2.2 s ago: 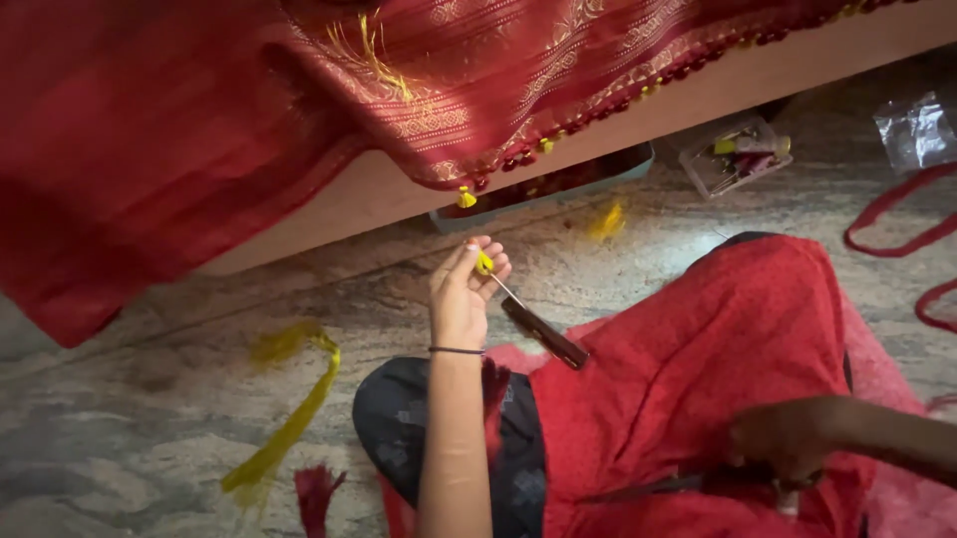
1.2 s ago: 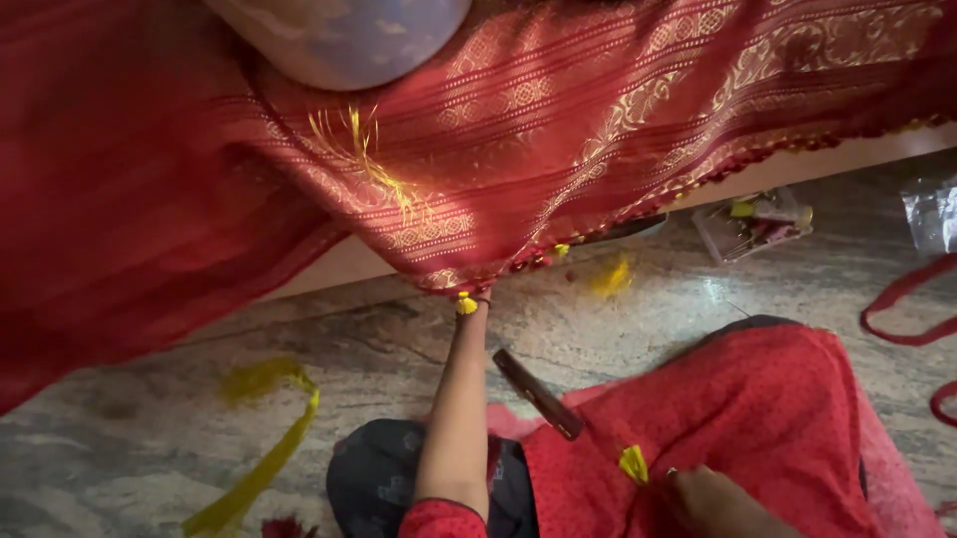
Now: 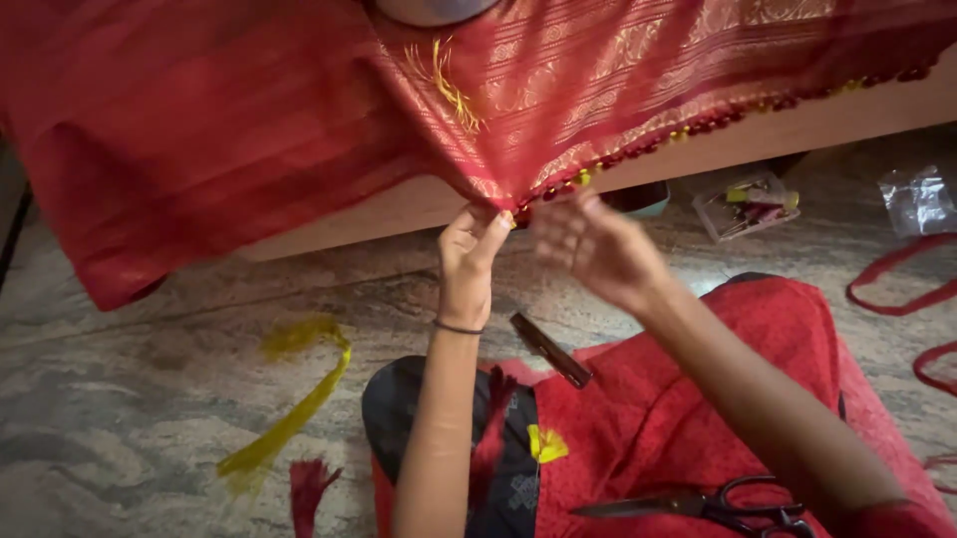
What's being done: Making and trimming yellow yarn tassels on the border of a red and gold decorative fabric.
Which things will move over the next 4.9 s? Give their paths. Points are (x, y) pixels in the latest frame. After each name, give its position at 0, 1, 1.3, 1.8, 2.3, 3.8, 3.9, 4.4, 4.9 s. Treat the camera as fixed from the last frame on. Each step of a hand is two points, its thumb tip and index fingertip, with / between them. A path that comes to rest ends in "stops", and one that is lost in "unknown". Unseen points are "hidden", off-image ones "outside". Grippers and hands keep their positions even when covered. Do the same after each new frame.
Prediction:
red and gold fabric: (449, 105) (449, 102) (442, 101) (442, 107) (450, 110) (471, 110) (471, 104) (478, 105) (462, 102)
left hand: (503, 214)/(508, 205) (516, 217)/(517, 211) (508, 212)/(519, 199) (480, 222)/(511, 200) (549, 221)/(547, 202) (575, 221)/(574, 202) (568, 215)/(566, 186) (606, 202)/(621, 208) (545, 203)/(583, 196)
right hand: (570, 212)/(552, 208) (552, 217)/(568, 185) (622, 163)/(627, 170) (640, 160)/(635, 157) (579, 211)/(575, 189) (613, 197)/(618, 182) (622, 203)/(633, 192) (622, 212)/(634, 209) (658, 199)/(658, 190)

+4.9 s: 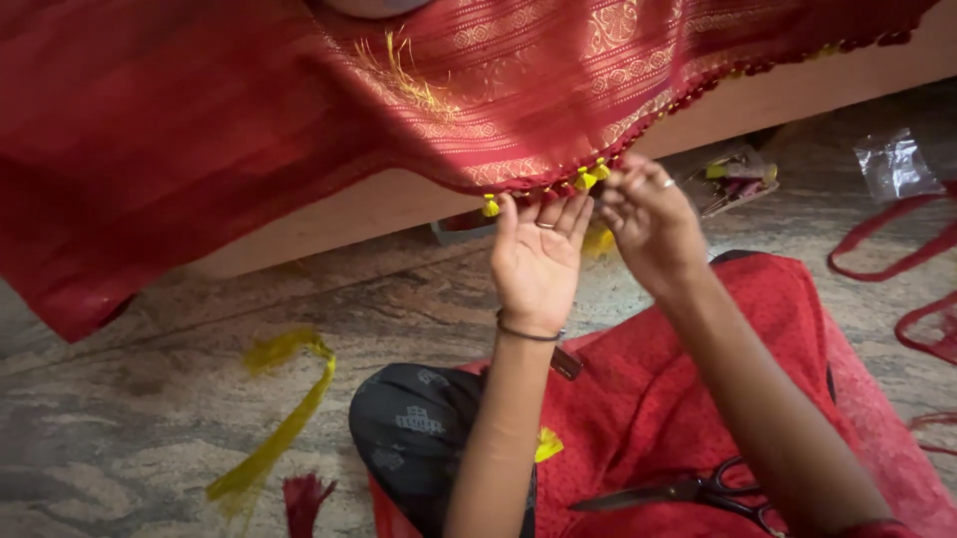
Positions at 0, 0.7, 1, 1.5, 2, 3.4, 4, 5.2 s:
red and gold fabric: (419, 97) (410, 93) (415, 92) (414, 100) (404, 111) stops
thick yellow yarn bundle: (307, 407) (307, 407) (307, 407) (307, 407) (307, 389) (322, 381) (270, 399) (457, 367)
left hand: (509, 198)/(547, 189) (525, 197)/(524, 176) (538, 191)/(548, 188) (493, 199)/(508, 191) (320, 382)/(323, 369) (318, 359)/(316, 360) (266, 352)/(296, 349) (411, 313)/(460, 276)
right hand: (624, 185)/(624, 175) (588, 184)/(596, 175) (733, 98)/(679, 120) (803, 75)/(790, 101) (731, 210)/(737, 226) (493, 315)/(493, 312) (401, 364)/(406, 383) (586, 400)/(602, 414)

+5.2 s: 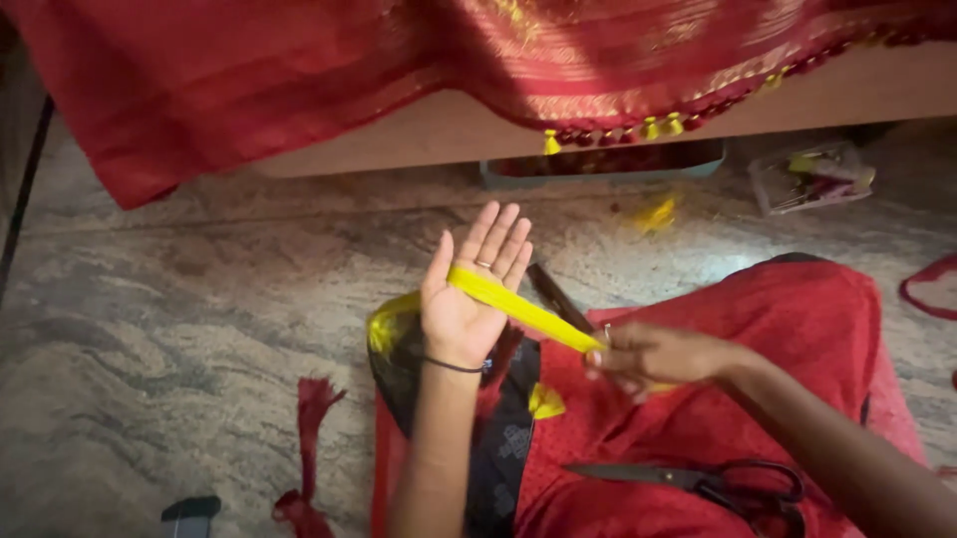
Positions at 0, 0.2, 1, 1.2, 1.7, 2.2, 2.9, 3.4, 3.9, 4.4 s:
thick yellow yarn bundle: (476, 287) (489, 263) (410, 217) (407, 216) (395, 212) (384, 217) (374, 212) (311, 218) (349, 227) (312, 199)
left hand: (441, 234)/(496, 209) (461, 196)/(536, 178) (428, 146)/(489, 142) (416, 145)/(477, 142) (415, 145)/(468, 141) (383, 152)/(442, 145) (457, 171)/(465, 130) (311, 151)/(341, 144) (385, 158)/(406, 157) (391, 112)/(426, 100)
right hand: (592, 358)/(604, 376) (572, 323)/(558, 292) (475, 250)/(462, 231) (481, 248)/(477, 242) (476, 228)/(461, 212) (511, 274)/(502, 288) (504, 241)/(490, 221) (582, 304)/(570, 308) (588, 315)/(574, 305) (458, 212)/(457, 208)

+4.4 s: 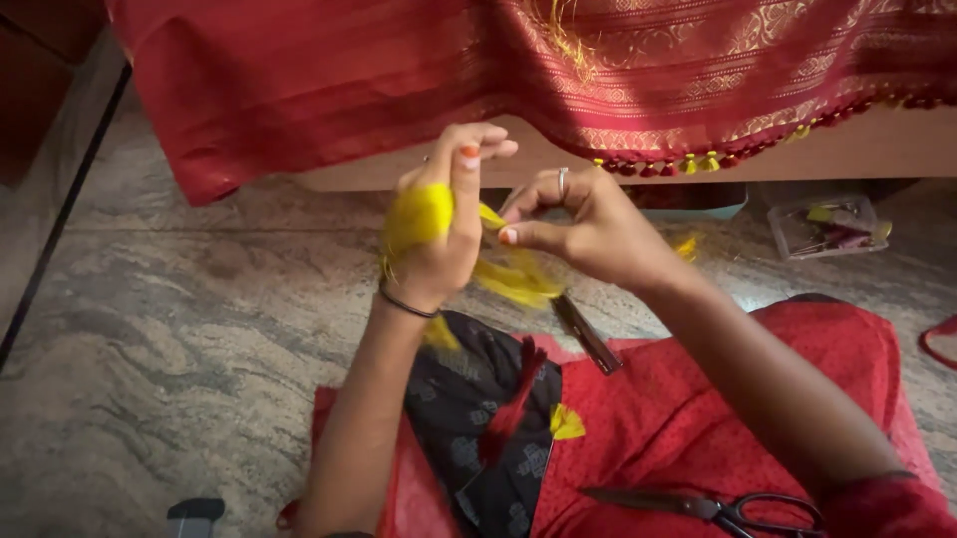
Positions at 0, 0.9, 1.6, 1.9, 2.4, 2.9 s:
thick yellow yarn bundle: (422, 218) (414, 183) (413, 187) (392, 203) (455, 228) (359, 231)
left hand: (469, 142)/(495, 133) (443, 126)/(489, 144) (439, 135)/(493, 155) (426, 144)/(466, 154) (508, 181)/(520, 170) (358, 179)/(393, 184)
right hand: (508, 238)/(506, 234) (480, 225)/(477, 218) (535, 224)/(522, 236) (611, 364)/(600, 368) (511, 249)/(496, 222) (566, 308)/(558, 318)

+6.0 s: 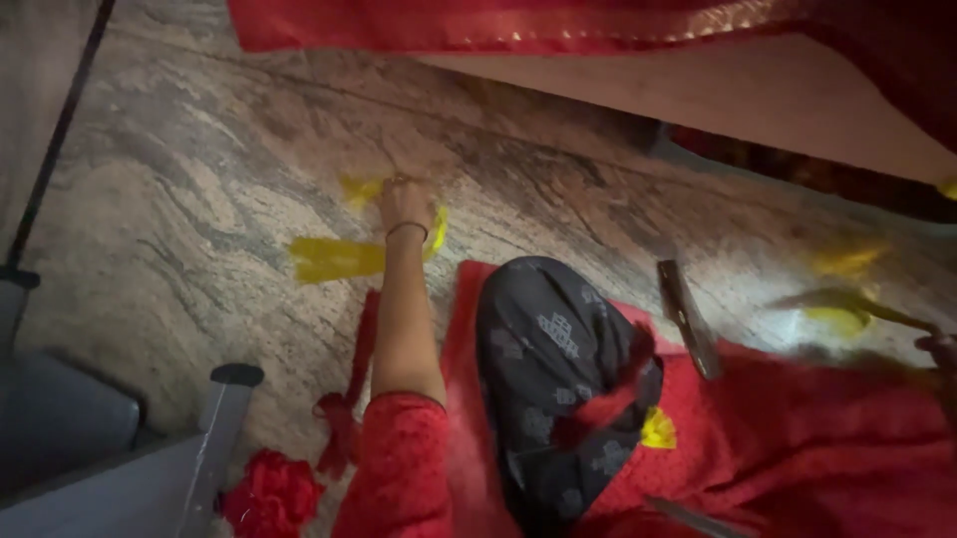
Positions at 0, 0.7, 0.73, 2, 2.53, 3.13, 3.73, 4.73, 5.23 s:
thick yellow yarn bundle: (426, 242) (390, 295) stops
thin yellow yarn bundle: (852, 305) (770, 388) (768, 390) (558, 382) (589, 388) (664, 371) (640, 350) (579, 400) (575, 429)
long metal needle: hidden hidden hidden hidden hidden hidden hidden (785, 407) (835, 453)
left hand: (427, 199)/(421, 196) (788, 336)/(799, 316) (778, 332)/(783, 312) (761, 449)/(747, 429) (807, 482)/(811, 474) (821, 386)/(821, 378) (790, 346)/(788, 345) (762, 381)/(768, 377) (755, 425)/(759, 421)
right hand: (944, 335)/(929, 339) (767, 365)/(756, 356) (768, 372)/(754, 364) (727, 439)/(714, 437) (796, 459)/(791, 454) outside outside (823, 426)/(814, 399) (833, 438)/(838, 455)

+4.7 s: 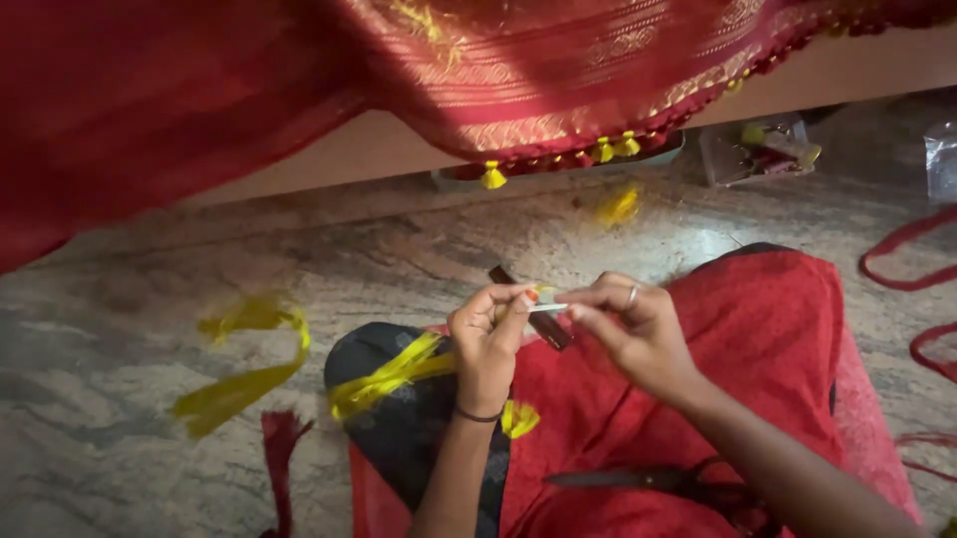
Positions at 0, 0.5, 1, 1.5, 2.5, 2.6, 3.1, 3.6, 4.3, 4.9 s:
thin yellow yarn bundle: (392, 377) (381, 400) (380, 409) (383, 414) (387, 414) (390, 412) (393, 410) (388, 403) (389, 414) (392, 404)
long metal needle: (550, 308) (580, 324) (550, 342) (529, 347) (540, 379) (546, 379) hidden hidden (547, 393) (580, 380)
left hand: (525, 297)/(532, 291) (516, 332)/(522, 327) (516, 350)/(520, 344) (497, 349)/(502, 348) (506, 347)/(513, 346) (505, 347)/(511, 349) (492, 335)/(516, 327) (530, 351)/(526, 339) (526, 341)/(518, 337) (535, 360)/(536, 345)
right hand: (580, 308)/(566, 292) (573, 314)/(583, 325) (574, 335)/(582, 341) (552, 349)/(561, 353) (536, 362)/(520, 344) (538, 358)/(523, 344) (544, 343)/(540, 345) (542, 336)/(533, 343) (547, 354)/(544, 346) (556, 347)/(550, 351)

